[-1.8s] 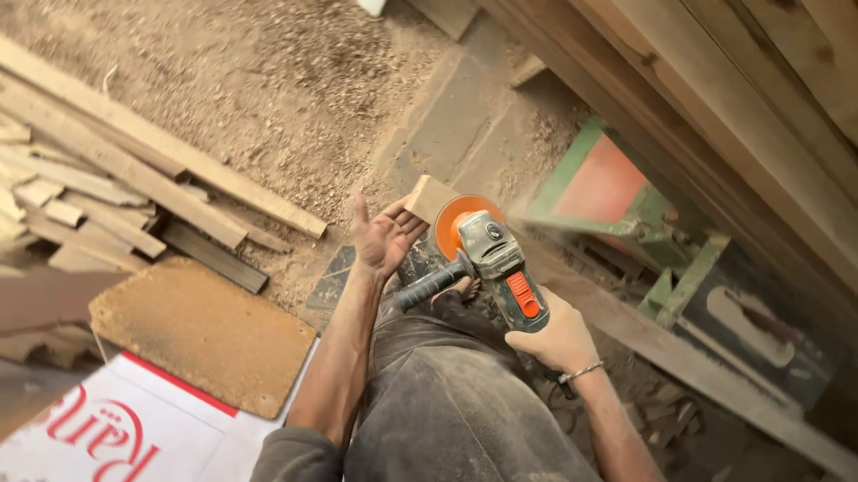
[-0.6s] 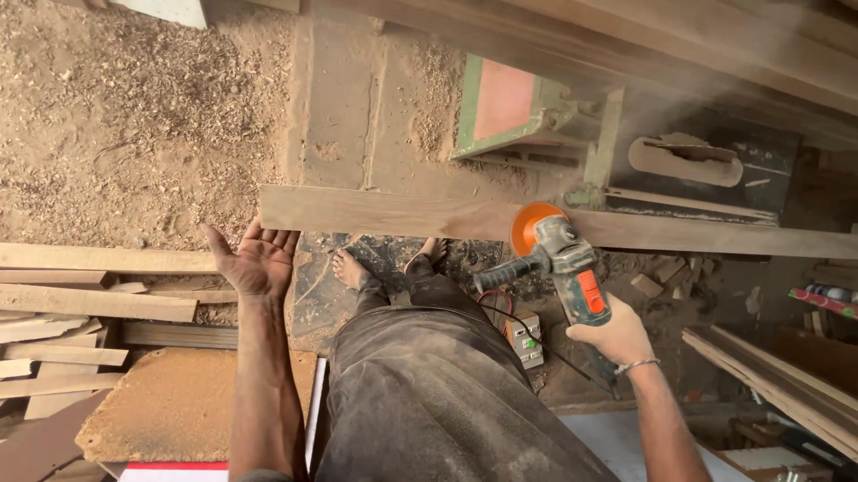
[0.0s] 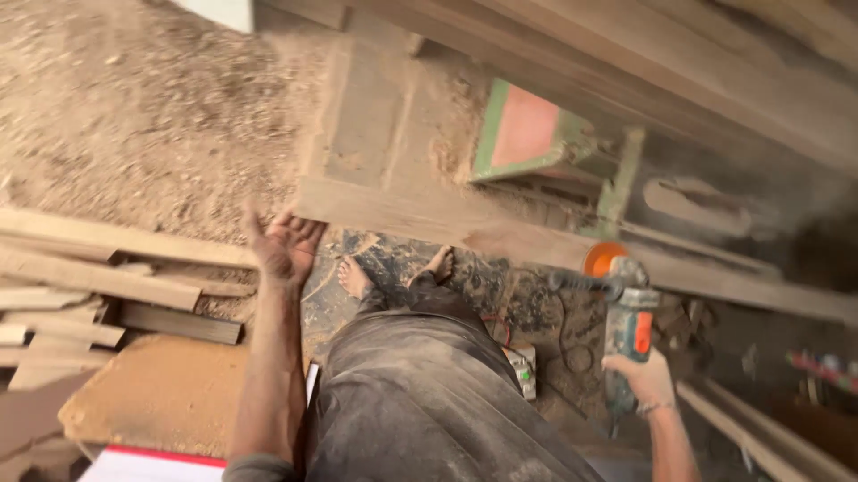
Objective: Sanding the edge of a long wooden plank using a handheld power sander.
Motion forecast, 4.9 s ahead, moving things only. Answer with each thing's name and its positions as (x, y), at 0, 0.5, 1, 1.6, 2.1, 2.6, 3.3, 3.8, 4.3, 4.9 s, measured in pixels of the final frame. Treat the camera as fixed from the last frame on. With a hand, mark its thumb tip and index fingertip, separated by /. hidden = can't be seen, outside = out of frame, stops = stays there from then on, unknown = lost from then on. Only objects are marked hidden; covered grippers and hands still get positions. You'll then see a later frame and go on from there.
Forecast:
handheld power sander with orange disc: (627, 308) (391, 241) (448, 262) (577, 309) (668, 358) (678, 367) (582, 293) (457, 242) (385, 220) (403, 232)
long wooden plank: (574, 250) (550, 257) (560, 248) (597, 252) (603, 261) (598, 248) (609, 237) (548, 241) stops
left hand: (243, 205)/(303, 198) (226, 222)/(311, 194) (239, 204)/(312, 191) (299, 181)/(302, 182) (295, 165)/(283, 191) (236, 211)/(239, 228) (281, 167)/(297, 164) (295, 185)/(308, 167) (297, 186)/(318, 173) (298, 187)/(318, 175)
right hand: (607, 359)/(615, 348) (422, 307)/(424, 262) (471, 326)/(477, 277) (574, 370)/(587, 350) (632, 393)/(639, 388) (632, 402)/(642, 393) (572, 358)/(583, 334) (487, 315)/(490, 273) (425, 290)/(427, 249) (437, 300)/(444, 261)

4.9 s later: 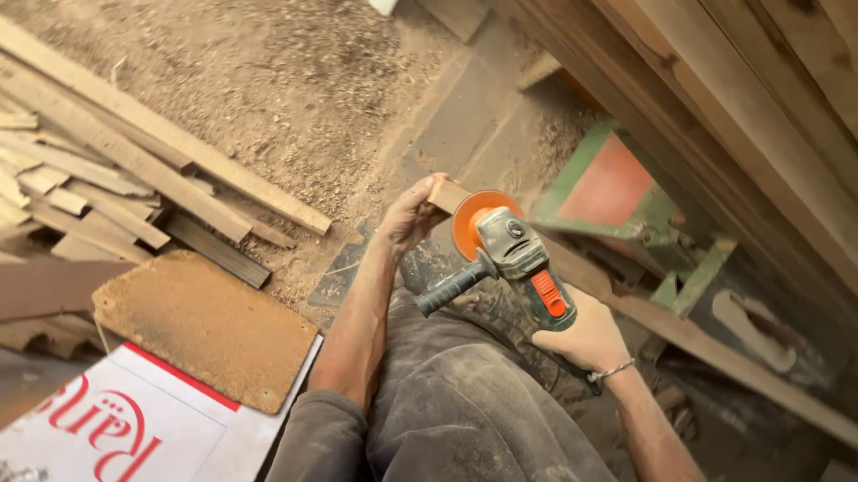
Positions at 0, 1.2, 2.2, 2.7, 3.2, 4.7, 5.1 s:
handheld power sander with orange disc: (520, 260) (654, 363) (544, 299) (610, 341) (653, 372) (647, 363) (625, 331)
long wooden plank: (650, 316) (704, 336) (657, 313) (674, 314) (686, 329) (663, 322) (656, 313)
left hand: (430, 182)/(446, 177) (435, 179)/(442, 173) (432, 181)/(447, 176) (433, 184)/(439, 173) (454, 194)/(421, 173) (448, 194)/(423, 181) (447, 193)/(431, 183)
right hand: (536, 334)/(547, 300) (629, 419)/(638, 406) (547, 375)/(560, 331) (600, 407)/(615, 382) (643, 436)/(657, 420) (649, 435)/(655, 408) (639, 400)/(645, 369)

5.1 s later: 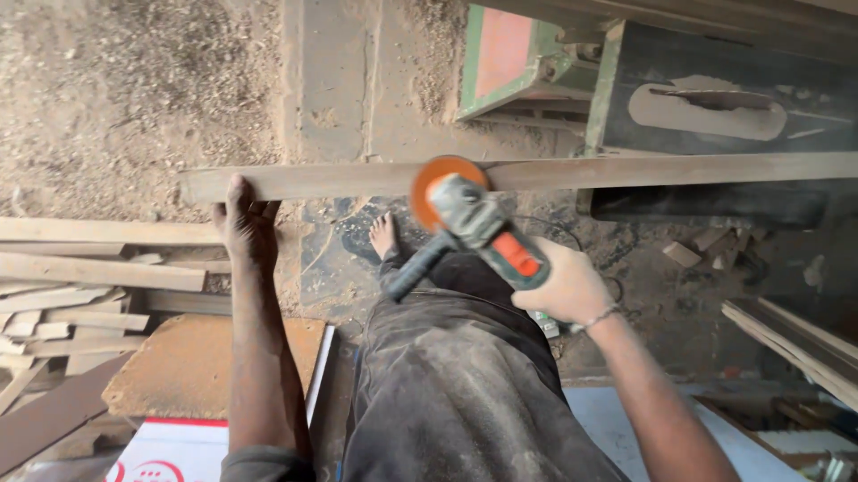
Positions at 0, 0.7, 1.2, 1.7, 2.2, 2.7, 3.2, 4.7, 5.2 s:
handheld power sander with orange disc: (480, 225) (630, 221) (706, 219) (773, 216) (809, 223) (705, 219) (831, 223) (797, 226) outside
long wooden plank: (550, 173) (632, 172) (571, 181) (598, 177) (635, 168) (612, 172) (667, 177) (648, 178) (636, 184)
left hand: (233, 183)/(229, 177) (229, 182)/(227, 173) (208, 196)/(211, 185) (271, 201)/(272, 198) (449, 174)/(423, 180) (481, 169)/(448, 171) (466, 172)/(441, 154) (469, 182)/(441, 162) (465, 196)/(448, 164)
right hand: (515, 294)/(523, 253) (652, 290)/(661, 263) (722, 284)/(732, 260) (779, 281)/(786, 261) (781, 278)/(787, 264) (722, 285)/(730, 257) (826, 280)/(835, 264) (818, 283)/(823, 252) outside

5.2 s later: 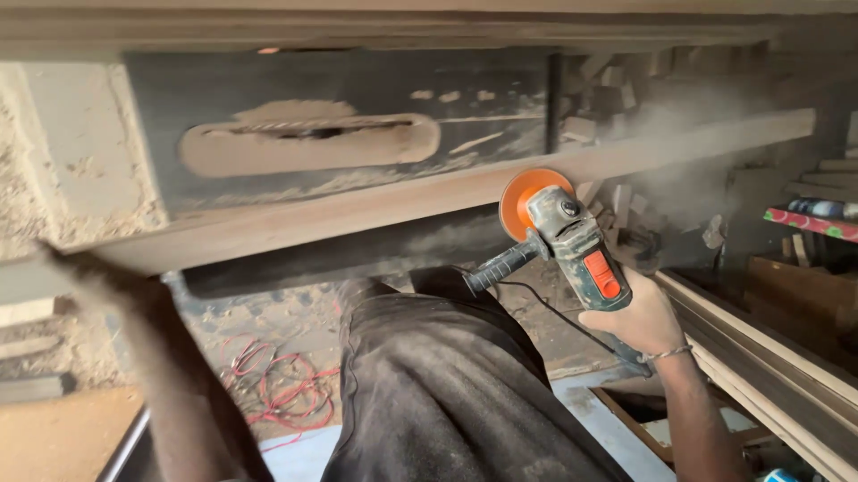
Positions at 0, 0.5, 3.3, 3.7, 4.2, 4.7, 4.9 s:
handheld power sander with orange disc: (571, 241) (662, 228) (648, 201) (653, 205) (745, 198) (695, 197) (625, 211)
long wooden plank: (389, 204) (386, 198) hidden (476, 182) (473, 189) (469, 186) (472, 180)
left hand: (80, 279)/(44, 244) (29, 248)/outside unknown
right hand: (583, 316)/(594, 279) (648, 294)/(656, 275) (676, 266)/(679, 240) (689, 267)/(688, 226) (759, 261)/(767, 227) (717, 259)/(720, 228) (674, 262)/(672, 227)

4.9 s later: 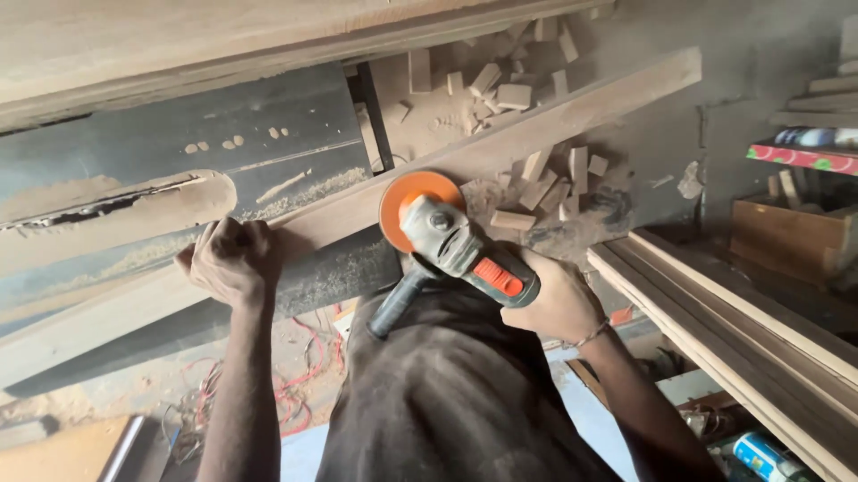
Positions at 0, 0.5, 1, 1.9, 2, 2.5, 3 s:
handheld power sander with orange disc: (457, 248) (613, 187) (734, 146) (704, 128) (721, 120) (655, 152) (748, 109)
long wooden plank: (295, 232) (303, 234) (321, 228) (333, 216) (335, 215) (333, 211) (323, 212)
left hand: (244, 228)/(248, 243) (242, 235)/(248, 249) (237, 251)/(243, 263) (224, 262)/(235, 263) (225, 263)/(235, 264) (220, 255)/(226, 256) (173, 258)/(176, 262)
right hand: (511, 303)/(512, 259) (623, 262)/(635, 225) (711, 224)/(725, 197) (711, 208)/(714, 176) (722, 201)/(729, 171) (678, 218)/(686, 181) (735, 189)/(743, 163)

